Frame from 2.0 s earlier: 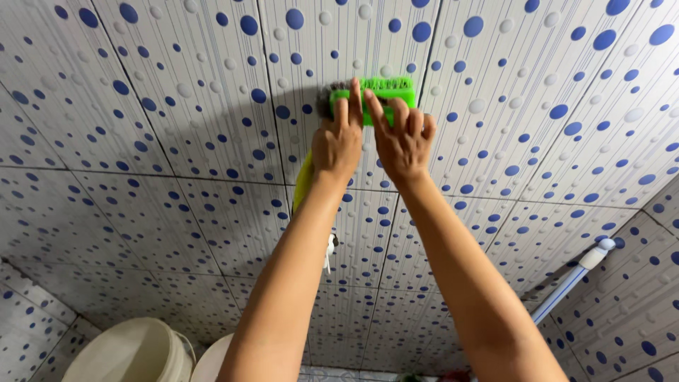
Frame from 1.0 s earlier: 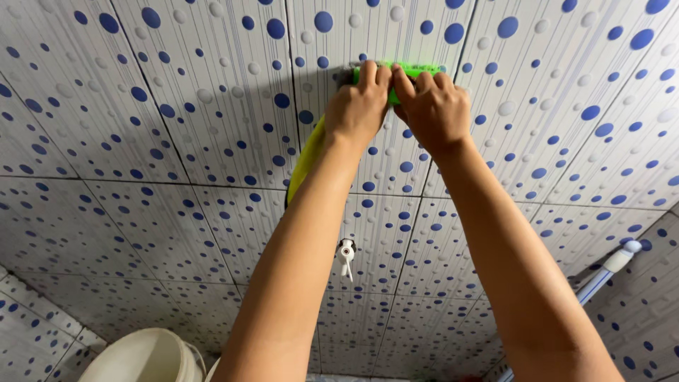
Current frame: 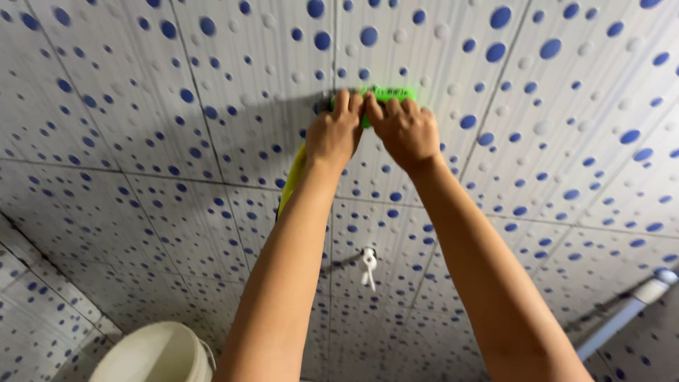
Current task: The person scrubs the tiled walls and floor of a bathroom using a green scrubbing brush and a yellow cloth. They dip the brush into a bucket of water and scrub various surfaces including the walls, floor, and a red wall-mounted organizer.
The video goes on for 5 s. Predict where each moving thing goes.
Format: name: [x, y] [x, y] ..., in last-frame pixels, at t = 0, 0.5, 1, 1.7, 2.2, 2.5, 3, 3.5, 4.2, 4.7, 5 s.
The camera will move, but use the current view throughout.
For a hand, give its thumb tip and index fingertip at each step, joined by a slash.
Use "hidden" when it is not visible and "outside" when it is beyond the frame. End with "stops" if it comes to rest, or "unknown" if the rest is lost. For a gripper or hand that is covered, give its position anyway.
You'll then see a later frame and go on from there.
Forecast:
green scrubbing brush: [376, 101] [360, 98] [362, 86] [328, 91] [415, 118] [366, 119] [359, 172] [417, 156] [430, 192] [442, 202] [383, 196]
yellow cloth: [292, 178] [289, 168] [284, 157] [246, 160] [368, 223] [324, 224] [317, 257] [349, 216] [391, 274] [354, 253] [333, 263]
gray steel wool scourer: [327, 103] [315, 99] [317, 78] hidden hidden hidden hidden hidden hidden hidden hidden
left hand: [357, 114]/[352, 105] [338, 115]/[341, 88] [337, 84]/[340, 48] [298, 101]/[305, 54] [394, 123]/[398, 86] [353, 129]/[344, 90] [341, 182]/[342, 152] [398, 168]/[396, 136] [410, 195]/[411, 168] [421, 203]/[421, 175] [365, 202]/[351, 177]
right hand: [384, 113]/[371, 94] [363, 108]/[351, 83] [351, 100]/[376, 62] [338, 96]/[331, 61] [402, 133]/[432, 91] [355, 139]/[374, 93] [358, 182]/[365, 157] [408, 183]/[430, 144] [415, 211]/[427, 192] [452, 197]/[503, 201] [381, 197]/[412, 179]

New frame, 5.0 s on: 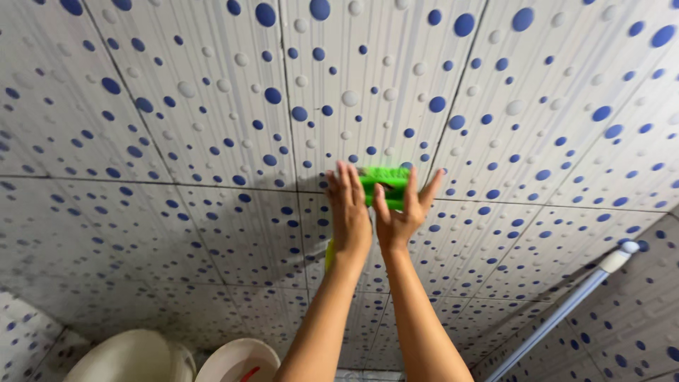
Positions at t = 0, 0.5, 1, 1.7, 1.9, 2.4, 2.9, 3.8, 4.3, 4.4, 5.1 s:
green scrubbing brush: [382, 187] [416, 185] [347, 188] [314, 175] [358, 172] [289, 161] [268, 48] [252, 102] [279, 106] [273, 103] [271, 115]
yellow cloth: [330, 255] [352, 241] [292, 246] [244, 228] [281, 220] [265, 233] [224, 183] [226, 217] [236, 210] [234, 201] [203, 195]
gray steel wool scourer: hidden hidden [324, 175] [291, 157] hidden hidden hidden hidden hidden hidden [236, 87]
left hand: [363, 194]/[349, 167] [396, 192]/[386, 164] [336, 192]/[310, 172] [292, 177]/[277, 147] [335, 168]/[332, 140] [284, 166]/[249, 142] [239, 57]/[206, 6] [231, 117]/[207, 78] [252, 107]/[236, 69] [250, 99]/[237, 64] [242, 115]/[227, 94]
right hand: [379, 188]/[412, 170] [417, 187]/[460, 176] [338, 192]/[371, 172] [310, 175]/[346, 160] [364, 172]/[406, 164] [288, 166]/[314, 144] [261, 45]/[279, 16] [232, 114]/[258, 91] [258, 119]/[276, 105] [254, 114]/[263, 96] [270, 139]/[261, 139]

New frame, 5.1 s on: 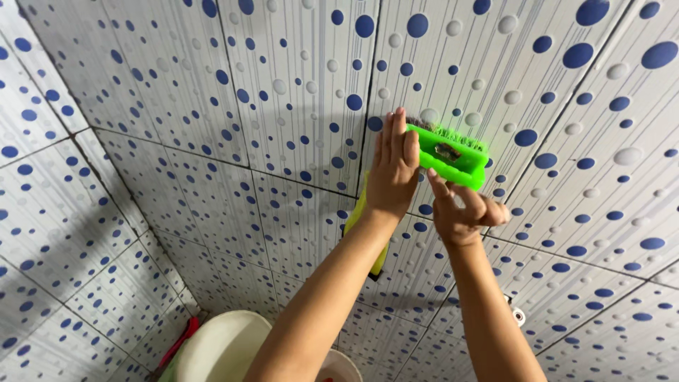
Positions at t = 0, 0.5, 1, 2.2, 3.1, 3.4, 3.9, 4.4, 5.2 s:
green scrubbing brush: [447, 155] [443, 148] [422, 99] [342, 104] [262, 75] [255, 53] [307, 104] [420, 215] [428, 230]
yellow cloth: [363, 223] [355, 238] [343, 229] [286, 227] [198, 165] [190, 150] [263, 204] [335, 261] [361, 287]
gray steel wool scourer: [417, 125] [393, 106] [369, 87] hidden hidden hidden hidden hidden hidden
left hand: [413, 151]/[410, 131] [402, 156]/[405, 125] [399, 151]/[402, 120] [314, 126]/[304, 92] [238, 90]/[224, 69] [230, 74]/[217, 51] [286, 118]/[278, 94] [393, 214]/[398, 202] [405, 234]/[416, 217]
right hand: [435, 178]/[431, 178] [412, 141]/[428, 114] [395, 105]/[419, 63] [317, 107]/[309, 80] [247, 88]/[226, 63] [242, 70]/[221, 45] [300, 114]/[288, 92] [405, 211]/[404, 198] [414, 221]/[414, 210]

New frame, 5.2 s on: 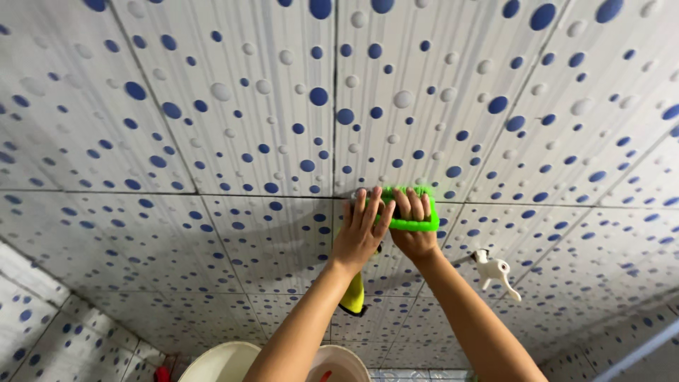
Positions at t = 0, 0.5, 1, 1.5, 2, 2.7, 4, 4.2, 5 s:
green scrubbing brush: [405, 210] [392, 143] [342, 103] [287, 11] outside outside outside outside outside
yellow cloth: [353, 291] [323, 258] [298, 231] [254, 184] [136, 178] [74, 217] outside outside outside
left hand: [381, 220]/[391, 200] [352, 147]/[356, 121] [306, 116]/[296, 81] [234, 14]/outside [41, 18]/outside outside outside outside outside
right hand: [389, 205]/[386, 194] [363, 136]/[359, 118] [319, 107]/[307, 79] [256, 25]/outside outside [13, 87]/outside outside outside outside

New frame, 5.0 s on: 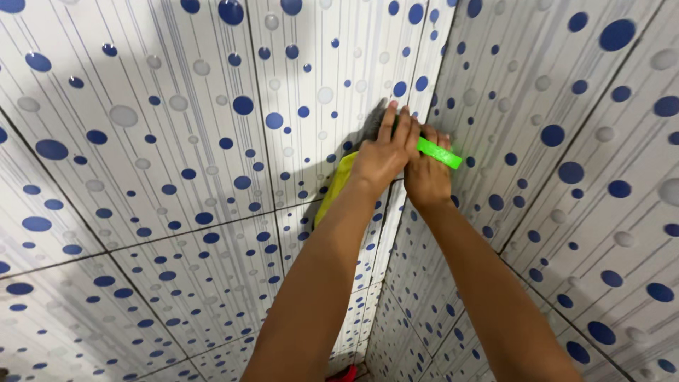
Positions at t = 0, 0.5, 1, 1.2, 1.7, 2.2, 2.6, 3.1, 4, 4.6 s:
green scrubbing brush: [435, 149] [447, 137] [444, 161] [448, 168] [430, 99] [320, 60] [204, 20] [209, 53] [219, 205] [105, 76]
yellow cloth: [337, 187] [358, 160] [369, 165] [374, 168] [353, 180] [171, 166] [150, 195] [145, 212] [150, 314] [68, 248]
gray steel wool scourer: [376, 121] [416, 93] [424, 108] [425, 117] [376, 56] [251, 28] outside [121, 25] [161, 192] outside
left hand: [397, 146]/[412, 118] [407, 127]/[452, 111] [420, 139]/[453, 125] [423, 147]/[457, 135] [399, 84]/[426, 53] outside/[170, 5] [134, 34]/outside [152, 60]/[148, 5] [177, 215]/[187, 184] [24, 103]/[7, 41]
right hand: [409, 152]/[413, 122] [396, 138]/[408, 116] [393, 159]/[408, 138] [396, 161]/[411, 140] [381, 95]/[390, 69] [199, 7]/[202, 13] [163, 46]/outside [167, 70]/[156, 11] [192, 206]/[191, 183] [80, 104]/[55, 62]

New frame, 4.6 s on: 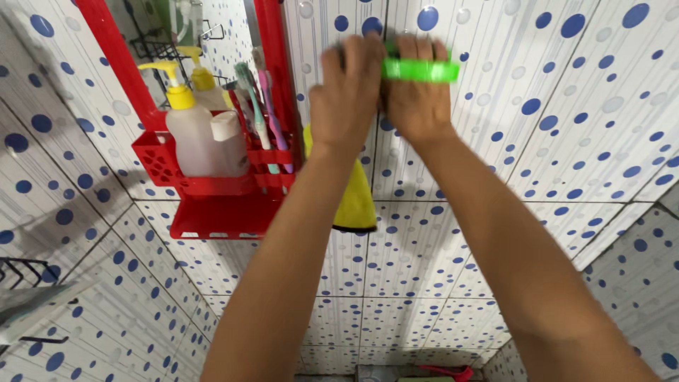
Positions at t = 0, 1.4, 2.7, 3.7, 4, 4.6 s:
green scrubbing brush: [416, 64] [365, 134] [500, 231] [611, 248] [647, 188] [507, 209]
yellow cloth: [354, 197] [334, 267] [433, 316] [513, 302] [537, 270] [417, 294]
gray steel wool scourer: [345, 53] [319, 128] [453, 212] [561, 219] [592, 155] [461, 187]
left hand: [352, 81]/[370, 34] [327, 153]/[324, 120] [454, 236]/[468, 228] [561, 242]/[598, 226] [586, 179]/[642, 162] [461, 208]/[488, 193]
right hand: [381, 84]/[384, 50] [336, 150]/[333, 115] [478, 226]/[486, 210] [588, 250]/[609, 221] [611, 190]/[647, 154] [483, 205]/[495, 179]

